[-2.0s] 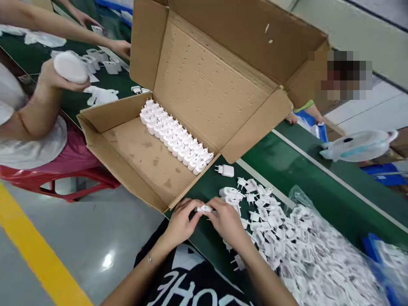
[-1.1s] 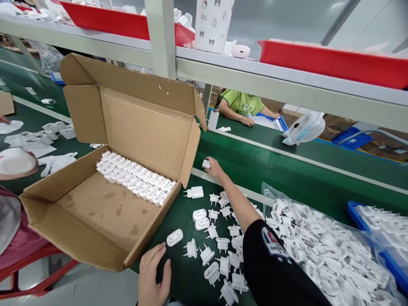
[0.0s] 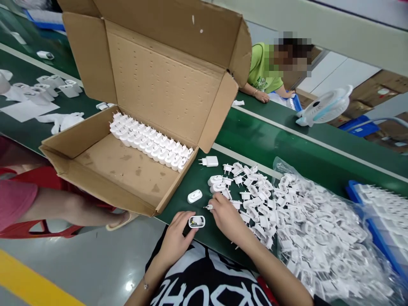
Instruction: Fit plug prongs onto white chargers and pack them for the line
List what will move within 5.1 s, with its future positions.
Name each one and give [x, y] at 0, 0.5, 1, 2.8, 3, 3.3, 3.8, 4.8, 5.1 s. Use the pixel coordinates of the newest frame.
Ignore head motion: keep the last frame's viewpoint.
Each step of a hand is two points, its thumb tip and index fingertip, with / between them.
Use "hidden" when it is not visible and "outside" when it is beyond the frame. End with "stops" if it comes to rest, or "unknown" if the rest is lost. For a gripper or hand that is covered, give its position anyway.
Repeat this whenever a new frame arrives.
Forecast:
white charger: [194, 196] [194, 196] [194, 196] [105, 133] [104, 132] hidden hidden hidden hidden
white charger body: [197, 222] [196, 223] [195, 222] [109, 138] [110, 137] [118, 146] [137, 164] [175, 171] [175, 171]
white charger body: hidden hidden hidden [251, 125] [251, 125] [251, 125] [251, 125] [240, 202] [210, 200]
white plug prong cap: [210, 207] [196, 221] [195, 221] hidden hidden hidden [137, 162] hidden hidden
left hand: [195, 225]/[197, 214] [195, 225]/[197, 217] [192, 224]/[196, 222] [111, 140]/[106, 131] [112, 139]/[107, 135] unknown
right hand: [215, 210]/[208, 210] [199, 222]/[193, 220] [198, 223]/[193, 221] [227, 205]/[221, 199] [231, 204]/[226, 198] [233, 204]/[228, 199] [236, 198]/[237, 185] [221, 218]/[223, 208] [237, 179]/[226, 177]

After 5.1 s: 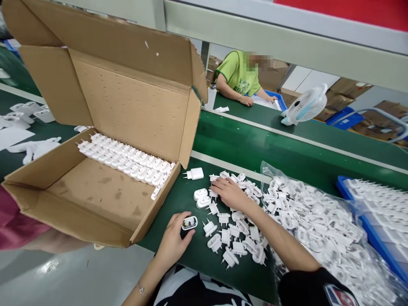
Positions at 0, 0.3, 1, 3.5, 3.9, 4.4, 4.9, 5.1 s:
white charger body: [189, 223] [186, 224] [178, 220] stops
white charger body: hidden hidden hidden [222, 152] [206, 242] [193, 249] [190, 242] [190, 243]
white plug prong cap: hidden [217, 190] [194, 242] hidden hidden hidden hidden hidden
left hand: [189, 229]/[190, 217] [185, 229]/[183, 215] [183, 248]/[192, 233] [168, 233]/[166, 222] [202, 264]/[200, 237] [185, 253]/[192, 241] [183, 245]/[188, 235] [183, 245]/[188, 235]
right hand: [223, 192]/[212, 190] [222, 194]/[217, 188] [194, 243]/[186, 233] [222, 157]/[222, 148] [222, 251]/[206, 249] [227, 185]/[233, 179] [220, 181]/[225, 181] [222, 186]/[225, 184]

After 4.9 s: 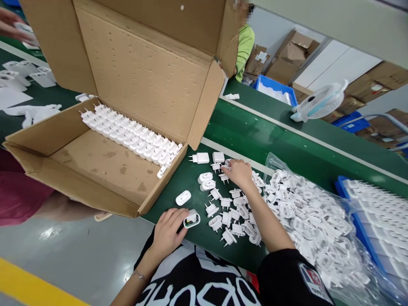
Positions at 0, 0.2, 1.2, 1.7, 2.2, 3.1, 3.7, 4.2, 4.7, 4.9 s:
white charger body: [192, 219] [193, 220] outside hidden hidden hidden hidden hidden hidden hidden
white charger body: [219, 157] [219, 157] [219, 157] [219, 157] [219, 156] [227, 164] [221, 212] [190, 219] [200, 222] [201, 228]
white charger body: hidden hidden hidden hidden hidden [228, 116] [228, 116] [217, 133] [218, 158] [218, 158]
left hand: [185, 222]/[190, 213] [185, 222]/[191, 213] outside unknown
right hand: [224, 167]/[229, 168] [226, 172]/[228, 171] [230, 177]/[229, 175] [219, 161]/[217, 153] [234, 177]/[231, 182] [227, 171]/[225, 160] [257, 140]/[250, 140] [217, 138]/[214, 131] [232, 156]/[226, 153] [230, 165]/[224, 163]

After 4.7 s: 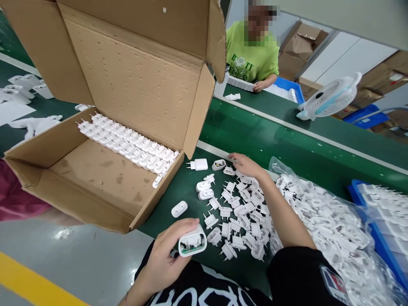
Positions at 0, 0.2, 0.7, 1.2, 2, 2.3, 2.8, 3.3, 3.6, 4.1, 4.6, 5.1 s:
white charger body: [193, 242] [193, 248] [199, 249] [197, 226] [196, 222] [195, 226] [193, 227] [182, 224] [173, 213] stops
white charger body: hidden hidden hidden hidden hidden hidden hidden [210, 141] [218, 140] [216, 226] [195, 232] [193, 234]
white plug prong cap: [229, 171] [226, 172] [229, 180] [230, 179] [202, 242] [197, 224] [198, 224] [185, 220] hidden hidden hidden hidden
white plug prong cap: hidden hidden hidden hidden hidden hidden hidden hidden hidden hidden [214, 202] [198, 232]
left hand: [189, 243]/[196, 227] [190, 250]/[197, 233] [199, 251]/[205, 238] [198, 229]/[202, 220] [199, 250]/[193, 229] [193, 234]/[191, 217] [196, 233]/[198, 220] [185, 227]/[184, 219] [177, 225]/[171, 227] [210, 245]/[207, 225] [193, 236]/[195, 225] [193, 236]/[196, 226]
right hand: [232, 161]/[225, 158] [230, 171]/[224, 168] [234, 176]/[221, 178] [232, 182]/[229, 177] [206, 246]/[202, 241] [203, 224]/[195, 219] [201, 225]/[195, 222] [212, 215]/[206, 201] [222, 144]/[222, 137] [220, 226]/[218, 219] [221, 206]/[212, 200] [200, 235]/[193, 230]

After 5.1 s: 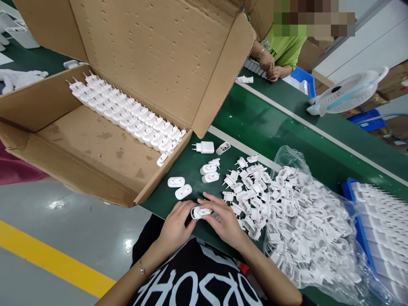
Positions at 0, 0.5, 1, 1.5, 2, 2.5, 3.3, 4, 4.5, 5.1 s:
white charger body: [223, 148] [223, 148] [223, 148] [223, 148] [223, 146] [196, 222] [191, 221] [189, 222] [184, 191] [188, 192]
white charger body: [199, 213] [199, 213] [198, 209] [188, 199] stops
white charger body: hidden hidden hidden hidden hidden [225, 118] [225, 118] [225, 118] [248, 130] [232, 225]
white plug prong cap: [203, 212] [200, 212] [200, 214] [184, 196] hidden hidden hidden hidden hidden hidden
white plug prong cap: hidden hidden hidden [217, 216] [217, 216] [218, 215] [194, 219] [190, 221] [184, 190] hidden
left hand: [196, 215]/[199, 207] [195, 215]/[199, 207] [194, 218]/[199, 211] [180, 204]/[176, 201] [192, 222]/[197, 222] [194, 223]/[199, 214] [190, 223]/[193, 212] [187, 226]/[191, 219] [179, 200]/[174, 203] [218, 220]/[222, 206]
right hand: [204, 215]/[198, 210] [200, 215]/[195, 211] [199, 216]/[195, 209] [219, 189]/[218, 178] [229, 149]/[223, 141] [211, 219]/[208, 208] [201, 221]/[194, 218] [194, 221]/[191, 222] [244, 134]/[252, 127] [239, 215]/[234, 196]

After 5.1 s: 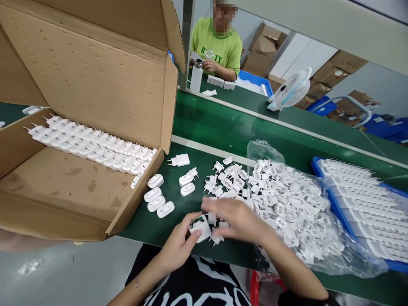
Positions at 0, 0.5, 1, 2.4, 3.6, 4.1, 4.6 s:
white charger body: [200, 229] [182, 229] [181, 229] [187, 227] [169, 211] stops
white charger body: hidden hidden hidden [181, 137] [211, 185] [178, 235] [178, 235]
white plug prong cap: [228, 160] [230, 154] [202, 220] [189, 225] [169, 210] stops
left hand: [199, 229]/[202, 214] [181, 234]/[182, 221] [179, 235]/[182, 221] [185, 234]/[188, 226] [165, 235]/[162, 233] [168, 220]/[163, 211] [163, 219]/[161, 213]
right hand: [216, 219]/[205, 201] [231, 154]/[228, 153] [202, 222]/[200, 218] [191, 226]/[187, 226] [205, 187]/[206, 178] [188, 220]/[174, 204] [189, 220]/[177, 206]

